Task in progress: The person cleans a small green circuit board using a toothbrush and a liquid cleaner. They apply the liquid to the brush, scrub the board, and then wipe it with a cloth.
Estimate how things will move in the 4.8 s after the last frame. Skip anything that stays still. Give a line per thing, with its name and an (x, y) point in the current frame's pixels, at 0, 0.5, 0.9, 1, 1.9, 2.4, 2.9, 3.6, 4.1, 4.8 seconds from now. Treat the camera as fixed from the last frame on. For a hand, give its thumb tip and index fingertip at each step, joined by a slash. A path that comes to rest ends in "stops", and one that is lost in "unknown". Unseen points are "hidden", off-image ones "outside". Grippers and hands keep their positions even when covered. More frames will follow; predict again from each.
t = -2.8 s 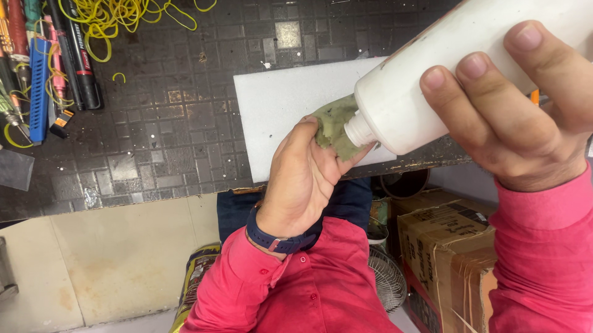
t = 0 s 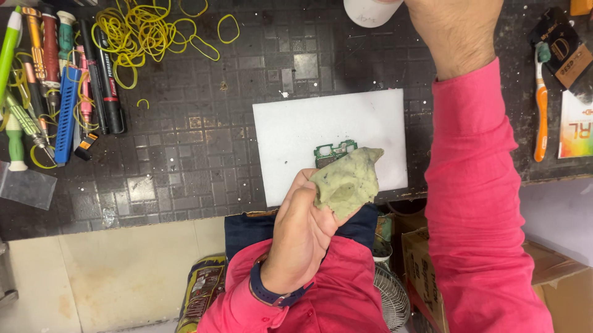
stained olive-green cloth: (347, 181) (350, 184) (350, 182) (349, 182) (380, 215) (408, 201) (361, 166) (355, 166) (350, 164) (349, 169)
left hand: (310, 180)/(335, 172) (313, 182)/(336, 174) (312, 181)/(337, 174) (312, 181)/(336, 173) (359, 184)/(355, 180) (360, 206)/(352, 194) (343, 182)/(343, 149) (338, 177)/(341, 148) (336, 176)/(340, 150) (336, 177)/(338, 141)

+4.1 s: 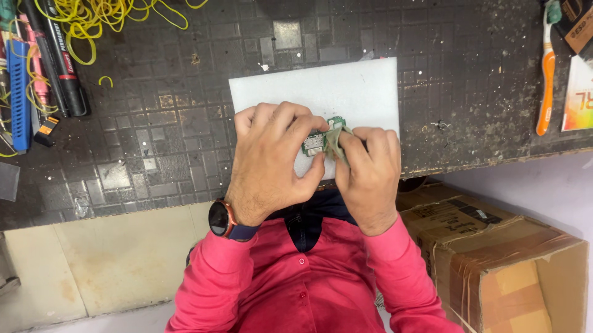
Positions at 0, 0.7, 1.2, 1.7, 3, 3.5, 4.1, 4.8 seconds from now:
stained olive-green cloth: (336, 143) (335, 148) (364, 153) (339, 148) (336, 148) (335, 145) (336, 144) (369, 156)
right hand: (342, 151)/(341, 136) (338, 154)/(340, 141) (358, 153)/(368, 147) (341, 154)/(342, 138) (335, 150)/(339, 135) (336, 151)/(342, 136) (334, 152)/(341, 139) (364, 155)/(373, 149)

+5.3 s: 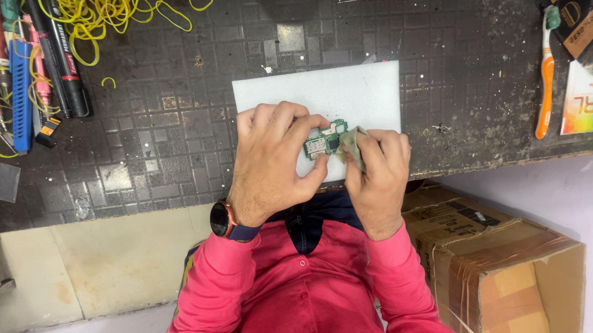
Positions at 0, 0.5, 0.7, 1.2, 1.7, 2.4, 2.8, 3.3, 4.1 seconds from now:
stained olive-green cloth: (351, 146) (340, 147) (339, 146) (354, 157) (352, 152) (354, 157) (354, 155) (355, 153) (354, 150)
right hand: (351, 149)/(356, 135) (342, 157)/(342, 139) (343, 157)/(342, 138) (348, 159)/(359, 149) (344, 153)/(354, 141) (344, 156)/(356, 143) (345, 154)/(358, 143) (345, 154)/(358, 142) (342, 148)/(359, 136)

